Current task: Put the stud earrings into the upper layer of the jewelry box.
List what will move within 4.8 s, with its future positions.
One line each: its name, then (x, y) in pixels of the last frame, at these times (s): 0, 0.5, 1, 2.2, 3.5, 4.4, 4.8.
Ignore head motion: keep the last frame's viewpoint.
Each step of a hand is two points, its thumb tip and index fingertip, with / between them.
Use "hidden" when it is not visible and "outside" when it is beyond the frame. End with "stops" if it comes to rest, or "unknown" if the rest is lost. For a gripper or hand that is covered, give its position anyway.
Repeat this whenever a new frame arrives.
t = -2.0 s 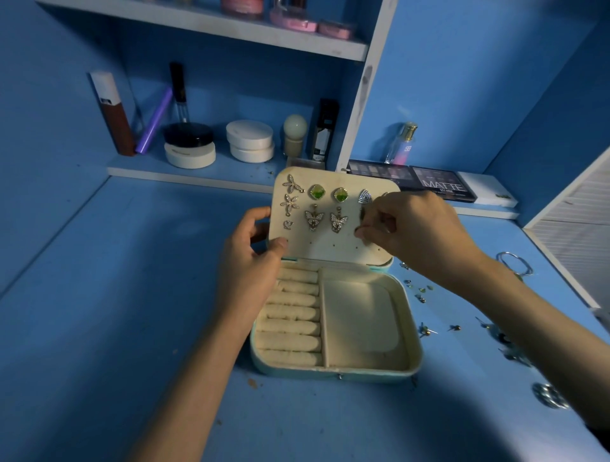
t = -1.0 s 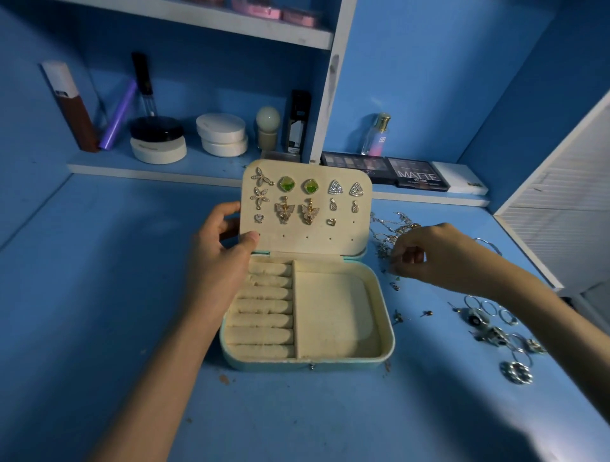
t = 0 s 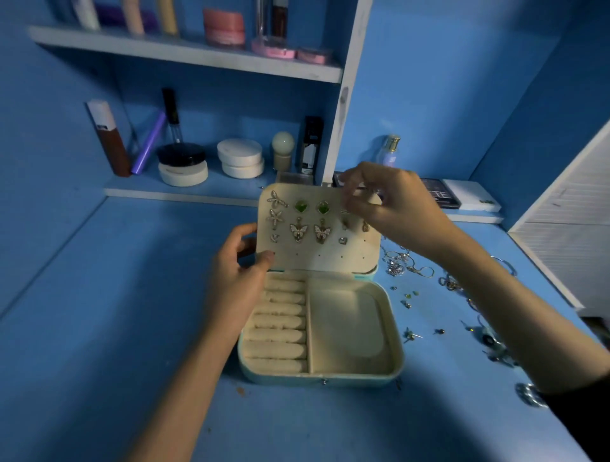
cream earring holder panel: (319, 230) (322, 229) (329, 247) (324, 290) (325, 294) (325, 292) (331, 273)
heart-shaped stud earring: (342, 240) (342, 240) (350, 258) hidden hidden hidden hidden
left hand: (273, 249)/(272, 228) (356, 277)/(362, 255) (344, 283)/(347, 257) (340, 306)/(336, 267) (341, 305)/(340, 270) (340, 304)/(342, 272) (346, 282)/(347, 252)
right hand: (349, 199)/(347, 201) (357, 208)/(354, 209) (375, 252)/(376, 250) (359, 273)/(351, 277) (349, 281)/(343, 283) (351, 280)/(344, 284) (394, 263)/(368, 259)

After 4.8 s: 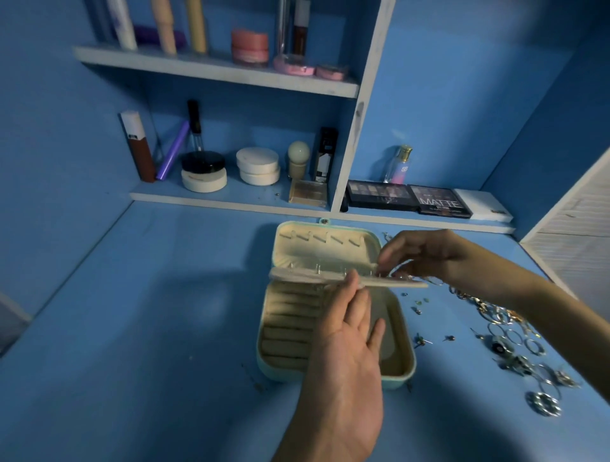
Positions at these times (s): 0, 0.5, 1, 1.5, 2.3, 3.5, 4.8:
cream earring holder panel: (345, 278) (338, 236) (335, 238) (332, 236) stops
dark metal stud earring: (479, 336) hidden hidden hidden hidden (477, 347) (443, 322)
left hand: (360, 287)/(362, 259) (353, 260)/(353, 238) (285, 245)/(284, 214) (279, 255)/(280, 219) stops
right hand: (405, 270)/(380, 266) (389, 255)/(378, 237) (388, 250)/(379, 229) (424, 324)/(413, 320) (476, 320)/(473, 323) (474, 338)/(466, 330) (456, 322)/(450, 326)

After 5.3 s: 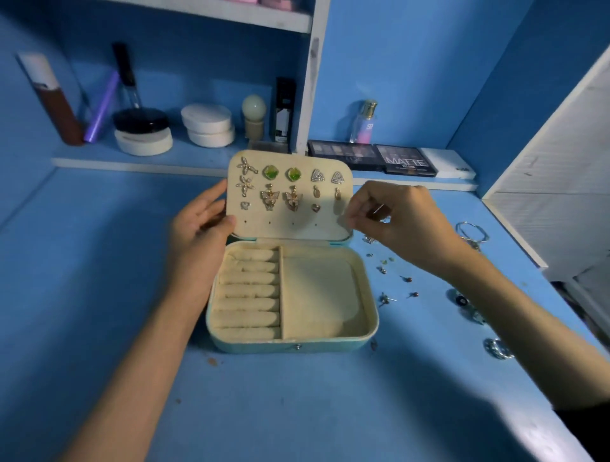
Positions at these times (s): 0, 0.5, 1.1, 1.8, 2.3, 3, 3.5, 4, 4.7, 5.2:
small round crystal stud earring: (345, 220) (340, 215) stops
left hand: (232, 221)/(231, 180) (234, 218)/(232, 176) (235, 218)/(233, 175) (235, 217)/(233, 174) (233, 220)/(232, 176) (235, 219)/(231, 175) (235, 218)/(231, 174) (235, 218)/(231, 175) (235, 216)/(235, 173) (344, 239)/(358, 216)
right hand: (350, 221)/(348, 218) (342, 218)/(346, 204) (338, 204)/(343, 190) (364, 207)/(365, 209) (383, 255)/(370, 253) (377, 252)/(369, 255) (374, 252)/(367, 259) (371, 254)/(368, 254) (329, 165)/(323, 168) (338, 159)/(335, 163)

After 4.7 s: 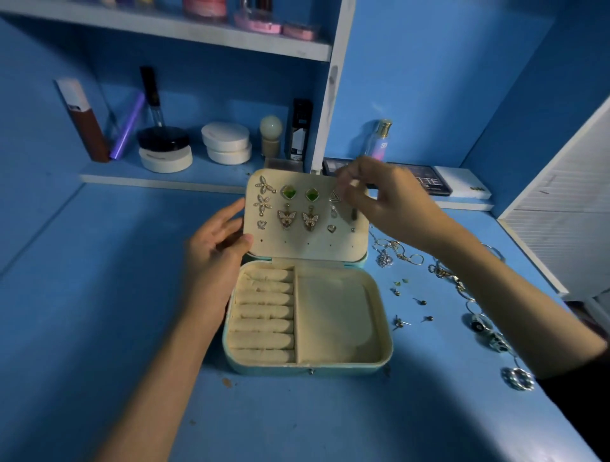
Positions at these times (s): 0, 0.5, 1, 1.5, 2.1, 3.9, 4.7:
cream earring holder panel: (306, 216) (309, 214) (312, 222) (308, 262) (314, 279) (315, 279) (318, 249)
left hand: (252, 235)/(253, 195) (360, 265)/(375, 243) (360, 254)/(372, 240) (357, 260)/(359, 246) (371, 300)/(374, 271) (370, 301)/(368, 271) (383, 269)/(370, 247)
right hand: (344, 188)/(339, 191) (354, 183)/(351, 187) (370, 198)/(370, 202) (404, 273)/(396, 276) (374, 260)/(368, 263) (356, 264)/(369, 267) (385, 259)/(377, 254)

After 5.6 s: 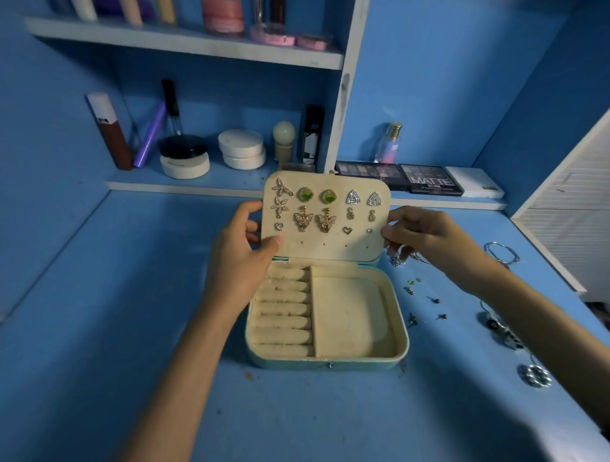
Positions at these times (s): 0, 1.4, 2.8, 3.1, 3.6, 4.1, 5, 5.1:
tiny stud earring: hidden hidden hidden hidden hidden (414, 296) (361, 265) (329, 257)
right hand: (386, 231)/(376, 229) (399, 283)/(410, 287) (415, 316)/(406, 311) (414, 325)/(405, 318) (422, 308)/(411, 305) (412, 305)/(416, 302) (364, 269)/(362, 267) (332, 260)/(330, 260)

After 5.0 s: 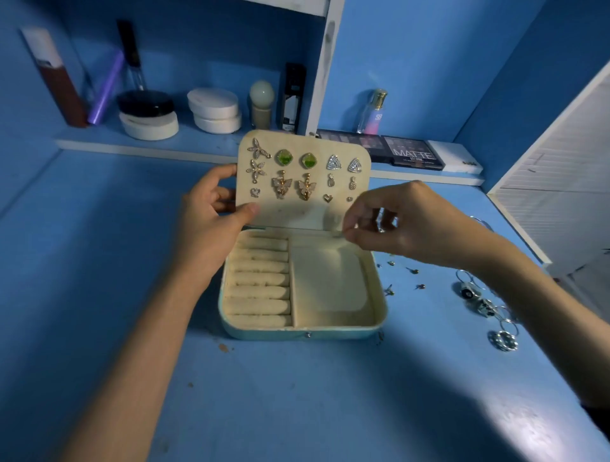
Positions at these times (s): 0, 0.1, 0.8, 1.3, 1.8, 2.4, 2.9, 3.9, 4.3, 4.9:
cream earring holder panel: (303, 181) (304, 181) (304, 180) (303, 180) (302, 182) (303, 183) (302, 182) (305, 182) (316, 211) (314, 237)
tiny stud earring: (343, 233) (310, 225) (253, 210) (255, 209) hidden hidden hidden hidden hidden hidden
left hand: (259, 203)/(251, 166) (259, 203)/(252, 164) (249, 203)/(251, 163) (248, 203)/(250, 162) (260, 209)/(249, 165) (258, 208)/(249, 165) (258, 209)/(251, 166) (258, 209)/(250, 171) (256, 225)/(245, 189) (256, 234)/(243, 199)
right hand: (346, 238)/(345, 235) (314, 229)/(311, 228) (262, 213)/(256, 208) (259, 209)/(260, 206) (317, 200)/(305, 201) (388, 252)/(385, 253) (391, 257)/(389, 262) (384, 239)/(381, 241) (387, 183)/(386, 188) (263, 211)/(264, 217)

